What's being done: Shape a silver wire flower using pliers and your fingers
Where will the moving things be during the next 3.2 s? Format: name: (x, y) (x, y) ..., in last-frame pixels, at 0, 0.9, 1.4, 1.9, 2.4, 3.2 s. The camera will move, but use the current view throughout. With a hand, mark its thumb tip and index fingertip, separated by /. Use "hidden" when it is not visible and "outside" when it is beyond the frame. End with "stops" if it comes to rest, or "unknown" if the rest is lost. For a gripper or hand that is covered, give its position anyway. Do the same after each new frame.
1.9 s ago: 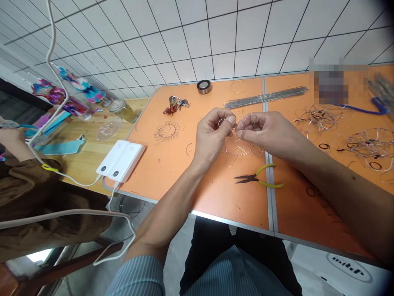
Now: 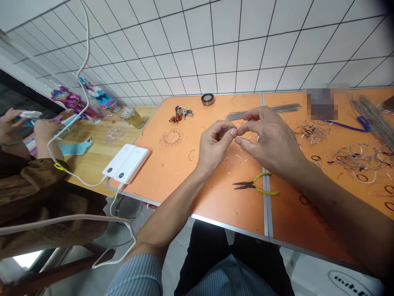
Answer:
left hand: (244, 126)/(236, 133) (248, 138)/(237, 129) (247, 133)/(238, 141) (246, 131)/(238, 142) (239, 136)/(237, 136) (237, 135)/(233, 134)
right hand: (239, 136)/(237, 137) (244, 134)/(243, 137) (242, 135)/(243, 139) (243, 134)/(242, 138) (245, 135)/(236, 137) (303, 179)/(303, 161)

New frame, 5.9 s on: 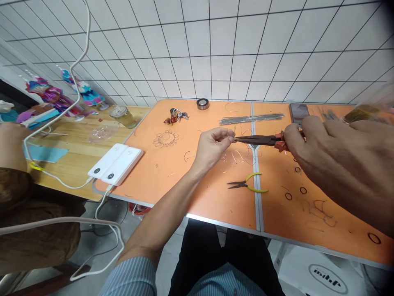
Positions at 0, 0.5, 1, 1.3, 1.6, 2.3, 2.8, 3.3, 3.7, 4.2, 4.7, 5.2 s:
silver wire flower: (238, 148) (238, 146) (238, 147) (238, 148) (238, 148) (237, 147) (238, 147) (240, 148) (242, 152) (243, 160) stops
red-handled long-nose pliers: (280, 141) (280, 140) (281, 141) (282, 141) (282, 142) (281, 143) (292, 168) (300, 186) (290, 187) stops
left hand: (235, 138)/(235, 137) (235, 138)/(235, 137) (236, 138)/(234, 135) (237, 139)/(234, 136) (236, 137)/(233, 135) (236, 137)/(233, 135) (234, 135)/(231, 134) (240, 134)/(230, 133) (245, 141)/(237, 138) (252, 151)/(244, 145) (253, 148)/(242, 146) (250, 151)/(241, 146)
right hand: (299, 135)/(302, 152) (288, 141)/(307, 144) unknown

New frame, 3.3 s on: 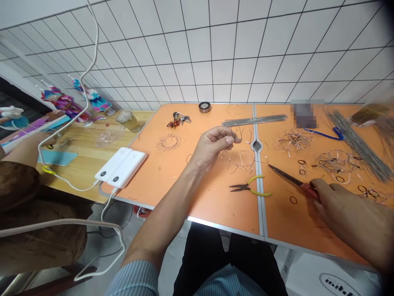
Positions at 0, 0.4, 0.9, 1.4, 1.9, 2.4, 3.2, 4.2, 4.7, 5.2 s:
silver wire flower: (241, 150) (243, 155) (244, 162) (242, 160) (241, 161) (243, 160) (238, 152) stops
red-handled long-nose pliers: (305, 189) (295, 190) (293, 190) (293, 190) (293, 190) (293, 190) (293, 190) (296, 183) (293, 170) (289, 153)
left hand: (240, 137)/(231, 136) (246, 143)/(238, 141) (253, 153)/(245, 148) (253, 151)/(243, 148) (251, 153)/(242, 148) (248, 152)/(240, 152) (239, 135)/(229, 141) (238, 135)/(231, 138) stops
right hand: (306, 192)/(316, 201) (293, 181)/(300, 182) (236, 140)/(244, 144) (234, 138)/(241, 144) (238, 139)/(249, 146) (242, 141)/(251, 146) (280, 167)/(278, 158) (293, 185)/(308, 200) unknown

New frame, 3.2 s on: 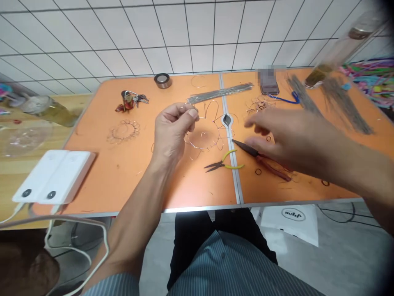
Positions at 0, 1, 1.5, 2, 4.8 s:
red-handled long-nose pliers: (261, 160) (264, 150) (260, 138) (254, 120) hidden
right hand: (249, 138)/(246, 129) (262, 152)/(274, 162) unknown

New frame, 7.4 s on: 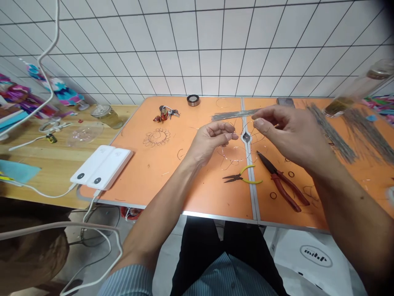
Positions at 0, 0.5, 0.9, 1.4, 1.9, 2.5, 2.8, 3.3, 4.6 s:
silver wire flower: (234, 144) (240, 151) (240, 147) (240, 147) (239, 150) (241, 150) (242, 150) (239, 151) (239, 146)
left hand: (236, 136)/(232, 131) (244, 143)/(238, 139) (239, 142)/(234, 135) (242, 144)/(237, 137) (241, 140)/(235, 141) (245, 143)/(238, 143) (242, 142)/(238, 140) (239, 139)/(236, 138) (239, 142)/(236, 137)
right hand: (255, 119)/(252, 123) (249, 138)/(248, 142) (251, 137)/(250, 139) (251, 134)/(251, 135) (253, 133)/(252, 136) (252, 134)/(253, 138) (253, 133)/(256, 138) (256, 133)/(256, 136) (252, 136)/(251, 132)

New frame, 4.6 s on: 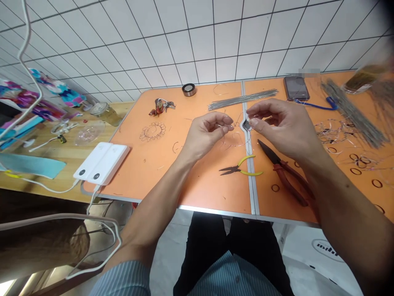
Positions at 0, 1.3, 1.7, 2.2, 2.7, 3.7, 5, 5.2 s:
left hand: (233, 130)/(230, 124) (228, 124)/(228, 122) (240, 134)/(235, 125) (239, 128)/(230, 128) (234, 124)/(225, 124) (237, 128)/(231, 134) (241, 132)/(233, 137) (239, 120)/(233, 132)
right hand: (248, 121)/(246, 116) (244, 130)/(238, 121) (246, 121)/(246, 126) (248, 109)/(249, 123) (246, 125)/(247, 119) (241, 131)/(244, 121) (238, 133)/(240, 126) (240, 133)/(240, 126)

